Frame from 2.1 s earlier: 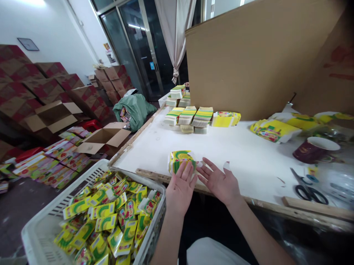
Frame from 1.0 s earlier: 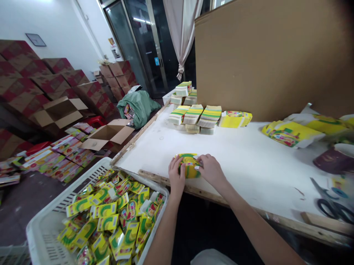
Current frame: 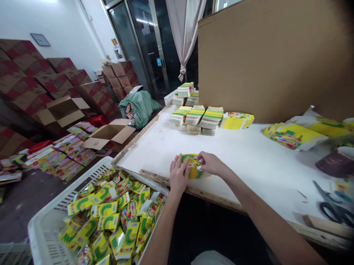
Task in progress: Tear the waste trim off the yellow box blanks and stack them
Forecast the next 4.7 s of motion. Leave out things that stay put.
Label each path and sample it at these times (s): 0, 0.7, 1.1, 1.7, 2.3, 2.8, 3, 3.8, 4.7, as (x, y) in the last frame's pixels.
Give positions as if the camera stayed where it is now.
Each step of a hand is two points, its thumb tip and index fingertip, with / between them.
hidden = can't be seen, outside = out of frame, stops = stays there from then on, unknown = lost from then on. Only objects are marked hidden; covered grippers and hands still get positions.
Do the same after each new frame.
yellow and green box blank: (190, 161) (189, 160) (194, 163) (202, 166) (187, 184) (187, 186) (184, 185) (183, 185) (189, 186)
left hand: (189, 167)/(190, 158) (165, 173)/(167, 162) (161, 180)/(172, 167) (175, 178)/(176, 176) (185, 180)/(189, 172) (187, 183)/(188, 174) (184, 181)/(187, 175) (182, 180)/(187, 177) (184, 181)/(189, 171)
right hand: (200, 168)/(197, 161) (202, 170)/(201, 167) (208, 173)/(209, 169) (212, 180)/(216, 177) (201, 197)/(201, 193) (202, 201)/(202, 196) (198, 203)/(199, 199) (193, 205)/(194, 205) (197, 202)/(197, 201)

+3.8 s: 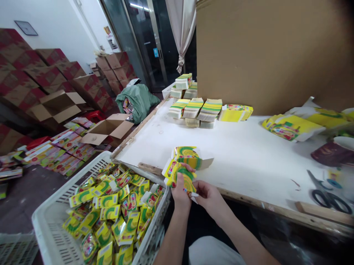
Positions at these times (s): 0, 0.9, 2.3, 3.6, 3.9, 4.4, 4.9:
yellow and green box blank: (180, 176) (186, 177) (185, 181) (198, 175) stops
left hand: (180, 171)/(184, 168) (181, 172)/(186, 162) (161, 180)/(176, 168) (193, 175)/(191, 167) (193, 174)/(191, 167) (194, 176)/(190, 166) (193, 175)/(196, 173)
right hand: (190, 195)/(191, 194) (194, 191)/(194, 190) (198, 187)/(193, 180) (206, 175)/(204, 177) (205, 175)/(204, 177) (208, 181)/(203, 175) (204, 181)/(204, 179)

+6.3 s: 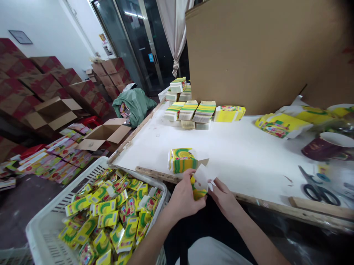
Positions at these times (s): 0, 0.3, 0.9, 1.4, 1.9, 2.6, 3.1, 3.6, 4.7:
yellow and green box blank: (199, 185) (199, 192) (190, 192) (187, 194) (185, 188) (161, 191) (143, 193) stops
yellow and green box blank: (182, 154) (182, 154) (182, 154) (182, 154) (182, 154) (181, 153) (167, 181) (165, 184) (165, 184)
left hand: (205, 197)/(197, 173) (203, 206)/(199, 189) (191, 204)/(189, 184) (191, 204)/(186, 180) (187, 199)/(183, 179) (170, 194)/(168, 180) (165, 178)/(170, 172) (164, 185)/(169, 179) unknown
right hand: (208, 181)/(203, 170) (198, 185)/(192, 176) (194, 194)/(192, 173) (197, 198)/(187, 195) (188, 192)/(185, 170) (196, 158)/(188, 150) (184, 190)/(173, 177) (183, 194)/(174, 180) (179, 201)/(179, 174)

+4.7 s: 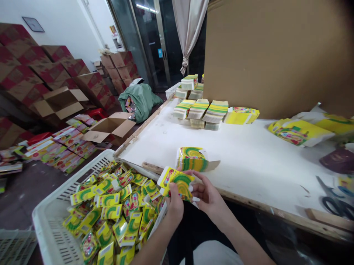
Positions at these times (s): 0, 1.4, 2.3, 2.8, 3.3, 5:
yellow and green box blank: (177, 183) (196, 182) (200, 186) (208, 196) (200, 185) (140, 210)
yellow and green box blank: (191, 153) (191, 153) (191, 153) (191, 153) (191, 153) (181, 175)
right hand: (192, 202)/(192, 174) (203, 188)/(197, 180) (213, 189)/(212, 172) (207, 185)/(198, 175) (208, 189)/(201, 173) (195, 186)/(197, 175)

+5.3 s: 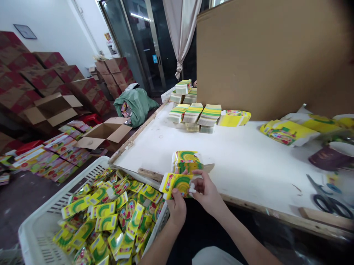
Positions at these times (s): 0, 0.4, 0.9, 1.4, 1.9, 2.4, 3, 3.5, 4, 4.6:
yellow and green box blank: (179, 185) (175, 186) (189, 181) (191, 193) (204, 195) (193, 191) (194, 192) (162, 185) (136, 195) (136, 195)
yellow and green box blank: (188, 157) (188, 157) (188, 157) (188, 157) (188, 157) (188, 157) (188, 157) (186, 157) (186, 155) (181, 168)
left hand: (181, 183)/(182, 177) (170, 182)/(178, 173) (180, 181)/(184, 176) (199, 206)/(188, 174) (207, 208)/(202, 181) (198, 201)/(191, 179) (194, 204)/(192, 176) (168, 193)/(164, 174) (190, 197)/(189, 182) (177, 166)/(177, 159)
right hand: (190, 192)/(193, 175) (187, 205)/(188, 177) (192, 190)/(190, 179) (207, 194)/(196, 192) (200, 185)/(195, 172) (201, 196)/(190, 187) (202, 201)/(191, 196) (195, 170)/(194, 155) (201, 162)/(193, 153) (199, 178)/(193, 165)

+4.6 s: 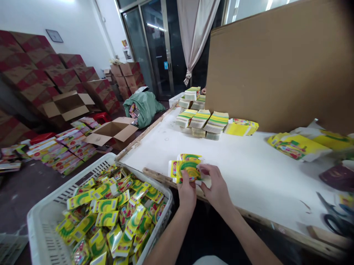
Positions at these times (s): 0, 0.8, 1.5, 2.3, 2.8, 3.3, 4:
yellow and green box blank: (187, 171) (187, 175) (188, 177) (192, 181) (203, 181) (204, 187) (208, 192)
left hand: (183, 168)/(184, 161) (180, 170)/(186, 162) (182, 176)/(184, 168) (186, 179)/(191, 171) (199, 181)/(200, 178) (214, 205)/(201, 172) (211, 206)/(213, 184)
right hand: (204, 182)/(199, 168) (199, 189)/(200, 178) (199, 194)/(199, 174) (198, 193)/(197, 180) (208, 183)/(206, 180) (218, 193)/(208, 187) (210, 196)/(205, 177)

